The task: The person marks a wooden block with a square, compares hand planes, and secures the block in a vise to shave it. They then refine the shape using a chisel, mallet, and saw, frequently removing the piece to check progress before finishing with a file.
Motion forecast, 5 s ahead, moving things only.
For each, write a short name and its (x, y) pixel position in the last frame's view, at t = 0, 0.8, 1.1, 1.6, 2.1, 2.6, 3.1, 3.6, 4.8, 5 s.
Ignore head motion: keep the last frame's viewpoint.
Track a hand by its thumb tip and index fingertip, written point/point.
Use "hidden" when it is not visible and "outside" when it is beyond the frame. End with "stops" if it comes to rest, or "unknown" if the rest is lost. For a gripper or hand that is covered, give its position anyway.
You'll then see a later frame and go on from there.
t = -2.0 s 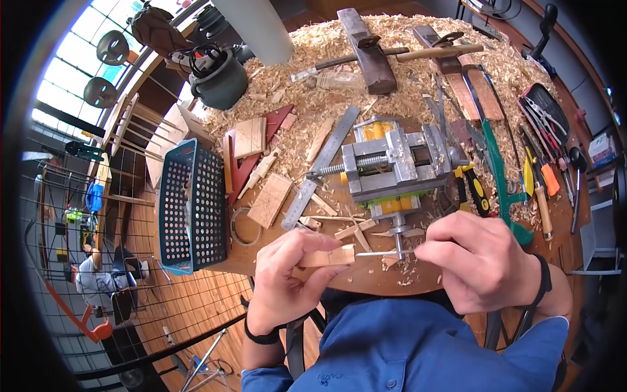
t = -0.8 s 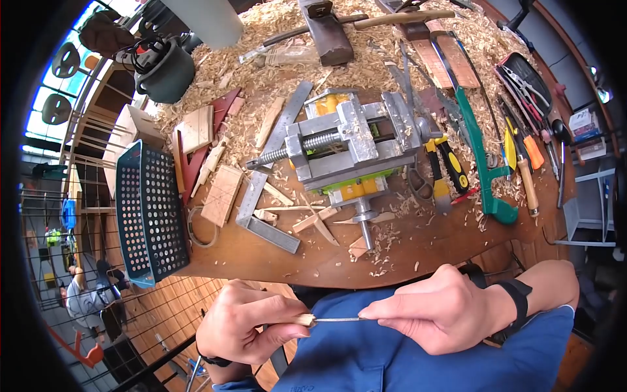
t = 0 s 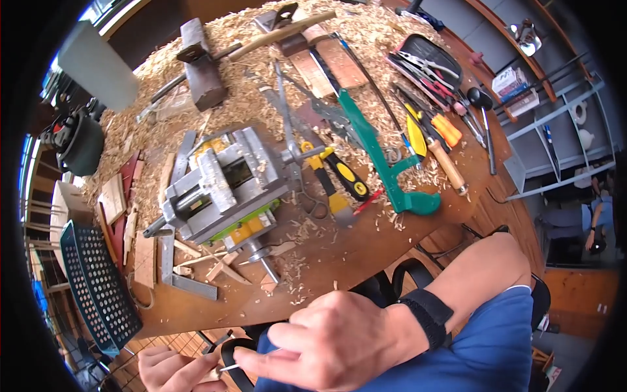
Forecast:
small carved wooden block: (209, 375) (193, 352) (183, 343) (192, 337) (197, 333) (200, 329) (195, 331) (199, 328) (195, 326) (202, 322)
thin metal needle file: (230, 367) (258, 335) (250, 326) (230, 326) (236, 327) (235, 320) (231, 325) (237, 318) (240, 308) (237, 314)
left hand: (217, 380)/(205, 357) (180, 355)/(169, 334) (131, 348)/(152, 325) (179, 352)/(161, 329) (184, 352)/(172, 329) (182, 342)/(177, 322) (159, 337)/(182, 325) (170, 331)/(178, 318) (191, 340)/(175, 316) (170, 322)/(188, 315)
right hand: (278, 363)/(248, 350) (276, 343)/(247, 326) (277, 331)/(256, 313) (293, 314)/(238, 313) (291, 310)/(240, 311) (286, 315)/(245, 306) (284, 312)/(239, 306) (298, 306)/(245, 302) (300, 299)/(248, 295) (291, 306)/(246, 297)

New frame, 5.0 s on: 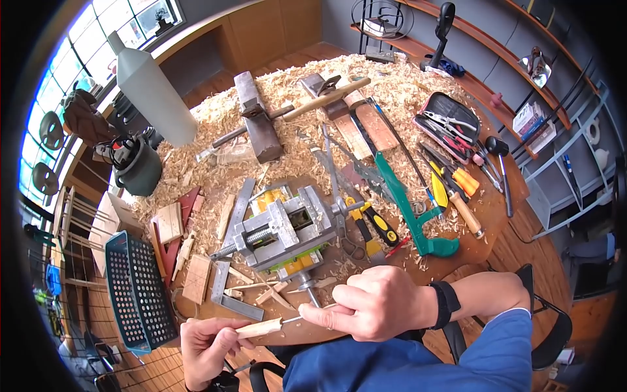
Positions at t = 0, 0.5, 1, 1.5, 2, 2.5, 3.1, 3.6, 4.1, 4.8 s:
small carved wooden block: (257, 329) (251, 329) (250, 326) (246, 332) (254, 329) (254, 338) (248, 336) (262, 326) (278, 318) (287, 334)
thin metal needle file: (294, 319) (292, 320) (293, 315) (291, 322) (294, 318) (293, 328) (289, 325) (299, 317) (315, 305) (316, 327)
left hand: (230, 325)/(243, 324) (221, 327)/(229, 325) (216, 325)/(227, 318) (217, 331)/(220, 321) (242, 344)/(228, 321) (246, 350)/(225, 331) (235, 348)/(222, 330) (245, 338)/(235, 331) (266, 333)/(252, 315) (278, 343)/(279, 334)
right hand: (335, 317)/(304, 307) (335, 317)/(303, 308) (336, 313)/(305, 304) (340, 316)/(300, 313) (337, 316)/(303, 305) (340, 317)/(299, 319) (334, 315)/(293, 318) (352, 309)/(308, 307) (368, 300)/(319, 298) (343, 309)/(316, 314)

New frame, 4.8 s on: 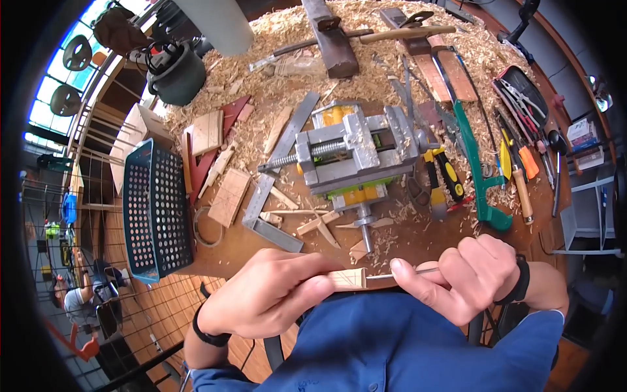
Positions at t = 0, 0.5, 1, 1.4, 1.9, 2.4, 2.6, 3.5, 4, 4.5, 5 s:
small carved wooden block: (345, 279) (356, 275) (181, 222) (215, 237) (229, 230) (201, 236) (193, 236) (273, 199) (249, 210) (232, 197) (269, 198)
thin metal needle file: (387, 275) (382, 270) (478, 190) (442, 148) hidden hidden hidden hidden hidden hidden hidden
pale wooden blade with thin stem: (296, 212) (296, 212) (296, 212) (296, 212) (296, 212) hidden hidden (283, 222) (256, 206) (239, 209) (271, 212)
tan wooden blade with thin stem: (326, 232) (326, 232) (326, 232) (326, 232) (326, 232) hidden hidden (314, 145) (309, 155) (302, 211) (292, 209)
left hand: (333, 291)/(331, 277) (343, 278)/(340, 262) (170, 232)/(188, 231) (222, 250)/(226, 214) (252, 247)/(240, 211) (223, 256)/(205, 224) (216, 254)/(201, 224) (288, 218)/(287, 191) (238, 208)/(261, 205) (243, 212)/(252, 202) (280, 216)/(280, 200)
right hand: (422, 258)/(394, 259) (432, 274)/(395, 258) (507, 208)/(486, 171) (464, 164)/(456, 152) (422, 194)/(416, 194) (304, 242)/(302, 234) (309, 231)/(311, 225) (315, 169)/(309, 162) (310, 177)/(306, 176) (317, 224)/(322, 215) (300, 224)/(293, 215)

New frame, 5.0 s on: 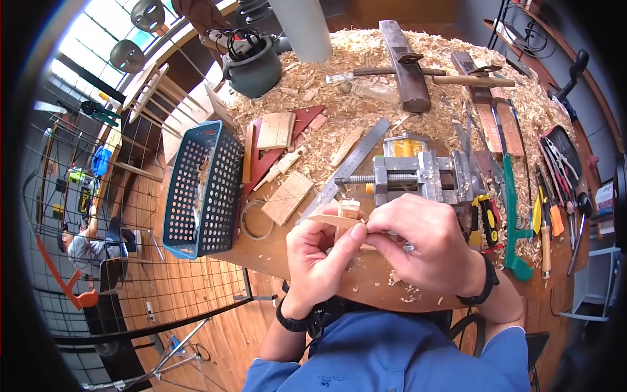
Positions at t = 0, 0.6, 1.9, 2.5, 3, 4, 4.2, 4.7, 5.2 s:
small carved wooden block: (349, 210) (364, 242) (367, 251) (365, 254) (365, 253) (368, 254) (370, 255) (371, 256) (365, 248)
pale wooden blade with thin stem: (338, 221) (465, 201) (456, 202) (450, 202) (453, 200) (453, 198) (448, 192) (442, 190) (461, 188)
left hand: (357, 228)/(358, 213) (368, 242)/(369, 222) (378, 263)/(380, 235) (379, 264)/(380, 240) (379, 265)/(379, 240) (382, 270)/(378, 245) (384, 268)/(379, 248) (383, 268)/(380, 249) (373, 259)/(376, 230)
right hand: (374, 238)/(374, 229) (418, 228)/(435, 195) (408, 231)/(425, 207) (408, 232)/(419, 214) (405, 235)/(420, 212) (408, 230)/(418, 207) (406, 224)/(410, 200) (405, 223)/(409, 197) (420, 218)/(427, 193)

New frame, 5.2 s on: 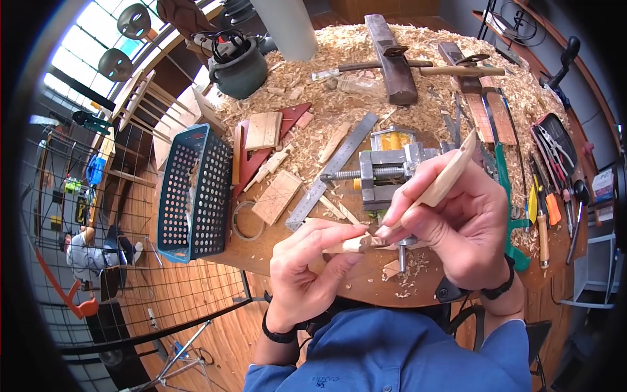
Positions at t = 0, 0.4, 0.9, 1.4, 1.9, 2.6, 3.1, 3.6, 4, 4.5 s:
small carved wooden block: (351, 244) (345, 237) (345, 238) (313, 225) (330, 243) (325, 244) (323, 240) (326, 240) stops
pale wooden blade with thin stem: (446, 179) (380, 211) (383, 209) (373, 204) (349, 232) stops
left hand: (360, 256)/(361, 226) (352, 249)/(345, 212) (353, 247)/(346, 216) (325, 237)/(314, 203) (312, 248)/(325, 212) (326, 253)/(325, 213) (323, 253)/(309, 209) (331, 254)/(317, 214) (330, 254)/(316, 215) (332, 255)/(321, 219)
right hand: (402, 212)/(408, 186) (378, 242)/(379, 230) (370, 242)/(378, 229) (365, 245)/(360, 229) (373, 239)/(361, 226) (375, 238)/(375, 235) (373, 247)/(372, 226) (374, 247)/(372, 230) stops

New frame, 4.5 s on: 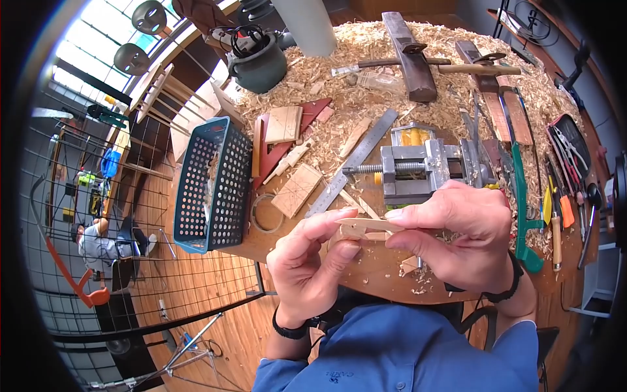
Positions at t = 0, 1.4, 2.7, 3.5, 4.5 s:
small carved wooden block: (351, 232) (354, 231) (320, 215) stops
pale wooden blade with thin stem: (374, 224) (374, 221) (347, 204) (342, 205) (348, 208)
left hand: (355, 246)/(345, 210) (359, 244)/(347, 206) (320, 228)/(305, 186) (314, 222)/(299, 184) (321, 227)/(301, 188)
right hand: (396, 240)/(393, 222) (395, 239)/(391, 221) (407, 220)/(398, 204) (415, 220)/(399, 209) (413, 226)/(403, 215)

